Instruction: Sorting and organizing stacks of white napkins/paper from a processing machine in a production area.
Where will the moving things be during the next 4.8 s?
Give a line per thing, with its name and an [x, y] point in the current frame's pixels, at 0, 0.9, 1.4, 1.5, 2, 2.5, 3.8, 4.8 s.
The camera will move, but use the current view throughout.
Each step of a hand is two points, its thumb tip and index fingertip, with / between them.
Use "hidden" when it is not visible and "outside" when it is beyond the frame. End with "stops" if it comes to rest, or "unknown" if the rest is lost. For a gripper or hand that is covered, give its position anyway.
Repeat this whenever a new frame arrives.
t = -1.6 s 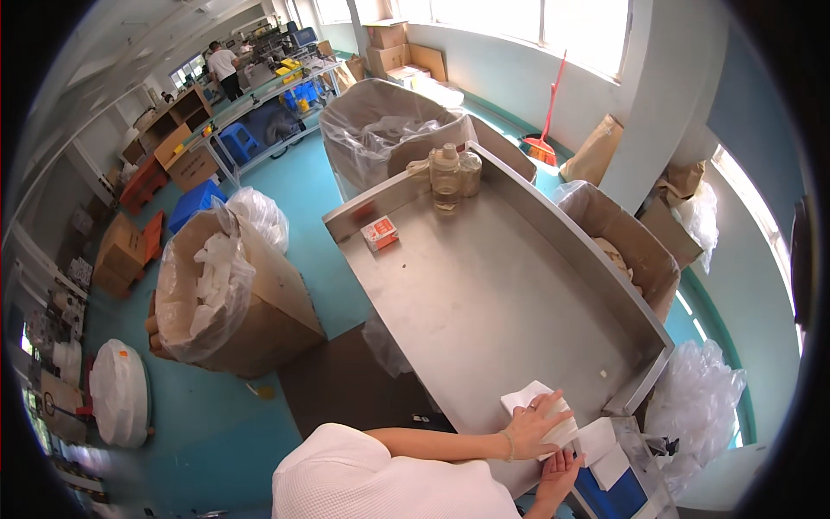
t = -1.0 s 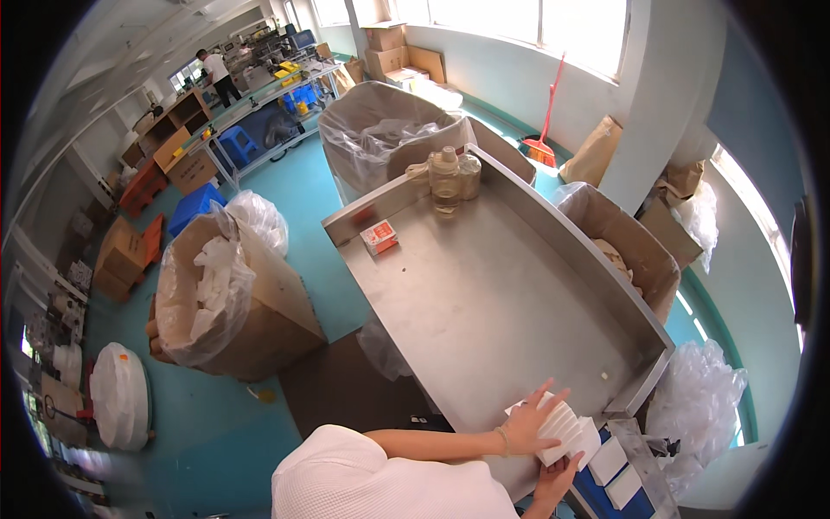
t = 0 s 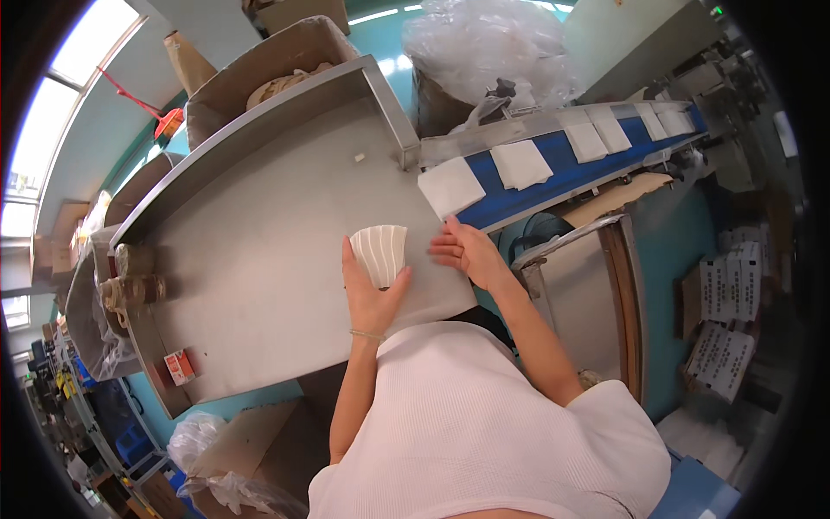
short stack of white napkins: [380, 252] [396, 236] [411, 224] [407, 224] [410, 220] [426, 230] hidden hidden
tape-wrapped cylindrical weight: hidden hidden hidden hidden hidden hidden [598, 397] [623, 370]
left hand: [407, 272]/[345, 239] [412, 251]/[358, 233] [429, 251]/[381, 217] [429, 246]/[378, 218] [427, 239]/[395, 217] [435, 252]/[406, 227] unknown
right hand: [449, 224]/[442, 230] [411, 223]/[408, 228] [446, 206]/[436, 215] [420, 210]/[414, 210] [414, 216]/[413, 204] [458, 212]/[446, 223] [456, 293]/[449, 292] [616, 446]/[626, 443]

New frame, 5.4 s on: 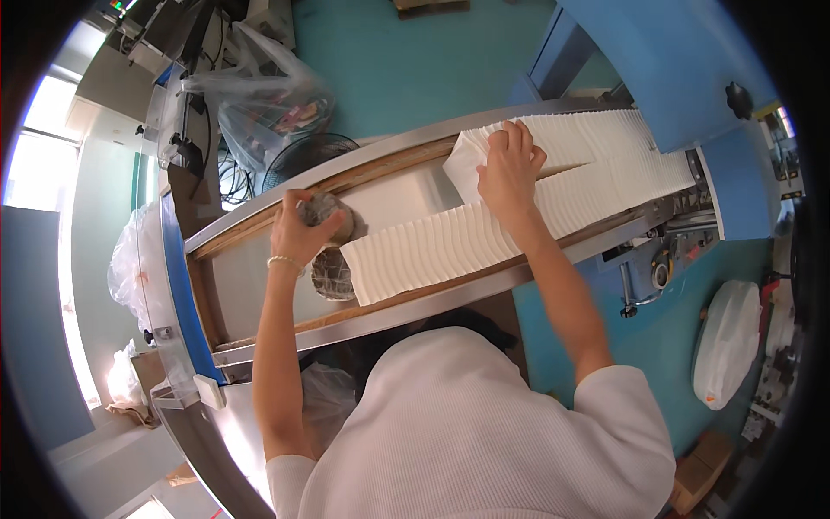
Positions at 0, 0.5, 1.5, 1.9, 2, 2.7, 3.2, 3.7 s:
tape-wrapped cylindrical weight: [326, 218] [393, 198] [473, 168] stops
folded white napkin bundle: [209, 391] [209, 391] [209, 378] [174, 348] [170, 335] hidden hidden hidden
small bunch of loose white napkins: [468, 162] [473, 167] [219, 232] [213, 265] [239, 286] hidden hidden hidden
left hand: [339, 217]/[307, 201] [419, 199]/[378, 176] [217, 386]/[224, 385] [195, 352]/[193, 348] [227, 312]/[221, 298] [344, 256]/[342, 215] [343, 285]/[316, 225] [506, 146]/[467, 109]
right hand: [484, 166]/[490, 140] [491, 167]/[504, 152] [236, 226]/[230, 219] [227, 246]/[225, 255] [270, 295]/[258, 287] [559, 453]/[556, 456] [572, 187]/[577, 181] [570, 128]/[570, 129]

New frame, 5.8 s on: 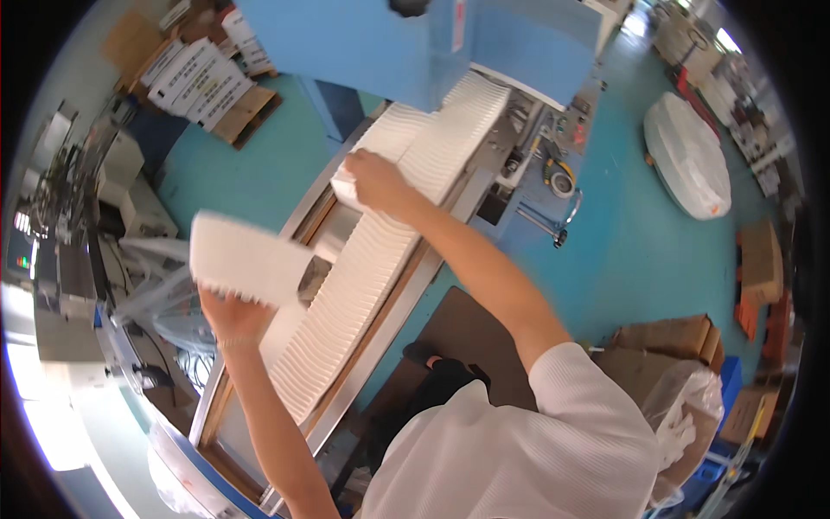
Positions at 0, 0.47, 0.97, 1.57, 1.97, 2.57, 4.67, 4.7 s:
long stack of white napkins: [249, 259] [200, 336] outside outside outside outside outside outside
left hand: [209, 264]/[236, 245] [183, 362]/[194, 317] outside outside outside outside outside outside
right hand: [348, 189]/[339, 171] [301, 236]/[303, 220] outside outside outside outside outside outside

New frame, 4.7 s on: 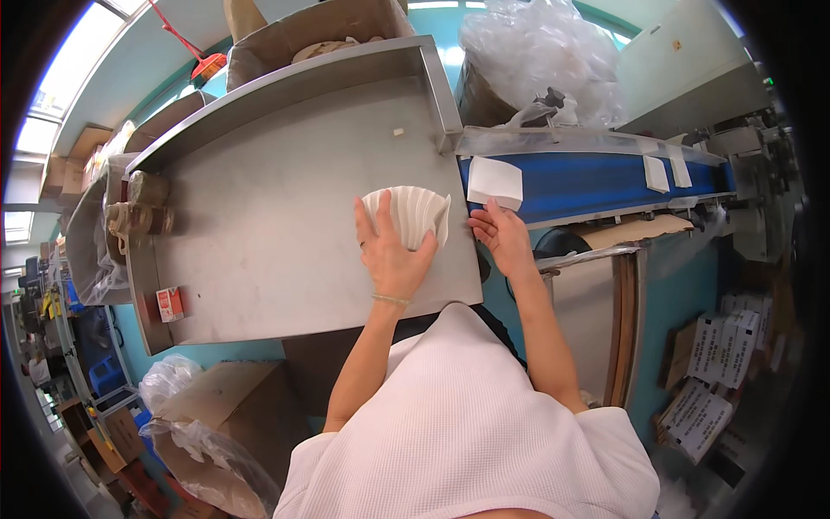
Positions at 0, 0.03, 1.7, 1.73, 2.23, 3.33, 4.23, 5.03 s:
long stack of white napkins: [409, 217] [408, 216] [422, 211] [432, 209] [426, 203] [427, 217] [434, 216] [426, 211]
folded white napkin bundle: hidden hidden hidden hidden hidden hidden [485, 187] [593, 170]
left hand: [429, 235]/[387, 194] [428, 235]/[387, 194] [453, 224]/[403, 184] [453, 224]/[407, 183] [458, 217]/[421, 180] [444, 231]/[397, 200] [449, 230]/[417, 204] [445, 231]/[424, 197]
right hand: [492, 203]/[486, 202] [489, 202]/[483, 201] [469, 207]/[448, 207] [474, 207]/[455, 208] [462, 190]/[454, 187] [461, 220]/[453, 223] [485, 203]/[476, 208] [471, 212]/[463, 216]

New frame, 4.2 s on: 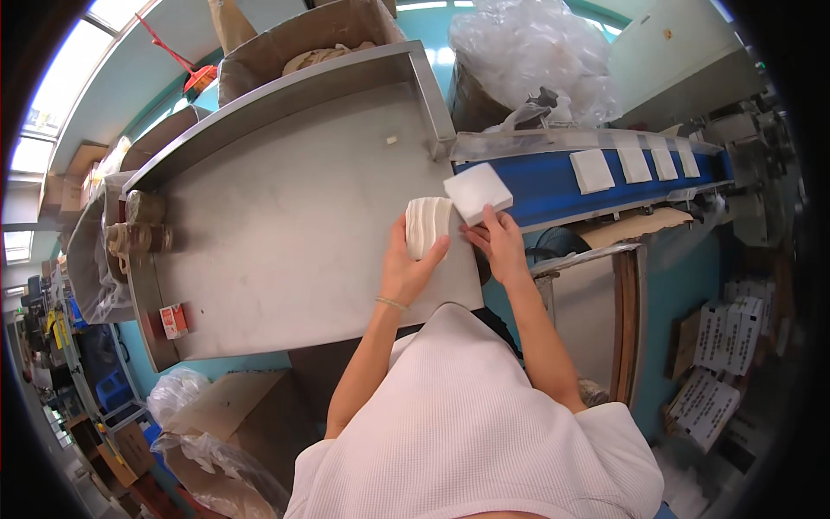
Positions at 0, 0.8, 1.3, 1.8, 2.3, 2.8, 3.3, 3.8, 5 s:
tape-wrapped cylindrical weight: hidden hidden [596, 474] [596, 474] [596, 478] [599, 479] [599, 495] [615, 512] hidden
uneven bunch of white napkins: hidden hidden hidden hidden [600, 491] [598, 484] [600, 504] [610, 478] [339, 271]
folded white napkin bundle: [477, 192] [586, 168] hidden hidden hidden hidden hidden hidden hidden
folded white napkin bundle: hidden [461, 215] [565, 179] hidden hidden hidden hidden hidden hidden
left hand: [443, 240]/[410, 214] [439, 240]/[417, 207] [480, 240]/[472, 208] [575, 456]/[594, 455] [590, 481]/[593, 476] [590, 481]/[591, 475] [591, 496]/[603, 492] [577, 490]/[607, 480] [316, 265]/[331, 263]
right hand: [479, 209]/[470, 214] [465, 219]/[458, 222] [442, 254]/[439, 259] [585, 471]/[586, 474] [587, 489]/[595, 496] [587, 485]/[593, 495] [591, 511]/[590, 516] [582, 482]/[597, 488] [360, 253]/[358, 256]

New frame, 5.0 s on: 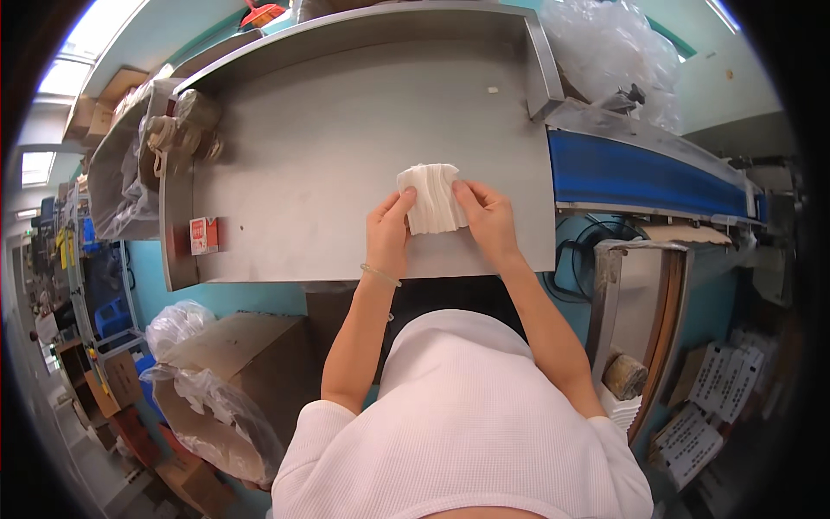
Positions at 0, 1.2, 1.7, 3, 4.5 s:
uneven bunch of white napkins: [432, 199] [496, 195] [485, 191] [517, 221] [510, 71]
left hand: [410, 186]/[422, 190] [492, 210]/[471, 168] [469, 203]/[466, 180] [478, 221]/[501, 190] [497, 80]/[467, 68]
right hand: [460, 185]/[451, 190] [503, 211]/[509, 179] [504, 208]/[509, 179] [528, 249]/[532, 231] [645, 186]/[643, 188]

